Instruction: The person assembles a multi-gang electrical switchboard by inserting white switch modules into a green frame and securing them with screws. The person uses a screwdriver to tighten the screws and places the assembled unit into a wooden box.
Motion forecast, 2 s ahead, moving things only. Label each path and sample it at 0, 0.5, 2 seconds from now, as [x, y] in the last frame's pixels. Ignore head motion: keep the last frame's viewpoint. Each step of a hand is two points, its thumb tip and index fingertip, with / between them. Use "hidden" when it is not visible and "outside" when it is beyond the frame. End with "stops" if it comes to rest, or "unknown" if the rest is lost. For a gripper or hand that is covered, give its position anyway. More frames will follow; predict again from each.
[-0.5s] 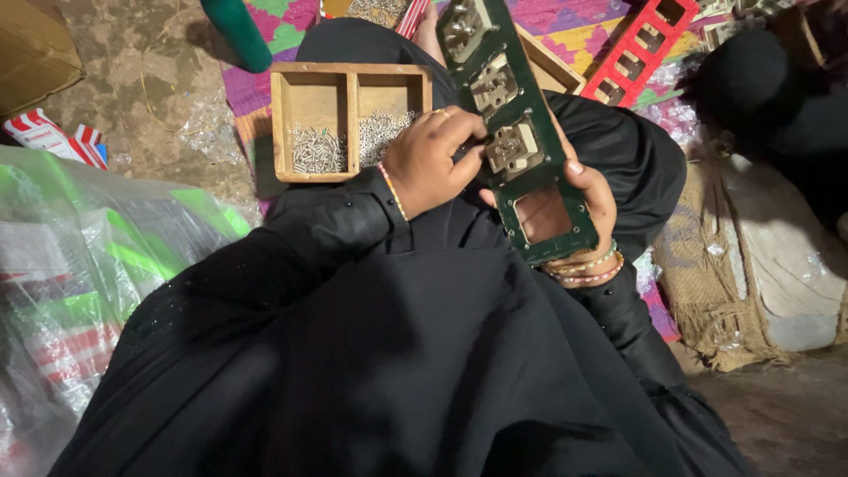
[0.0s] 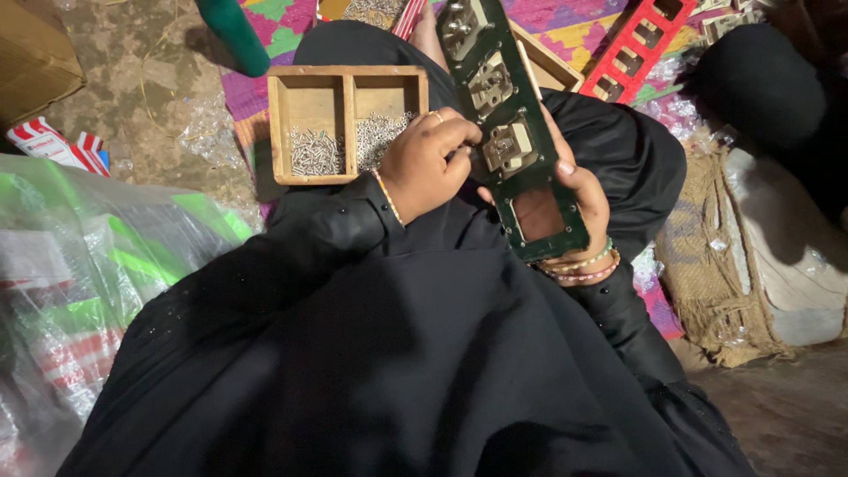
green switchboard frame with white modules: [505, 119] [509, 122] [491, 138]
left hand: [464, 150]/[474, 139] [468, 156]/[482, 138] [468, 160]/[465, 155]
right hand: [564, 166]/[529, 101] [553, 172]/[530, 104] [536, 179]/[502, 120]

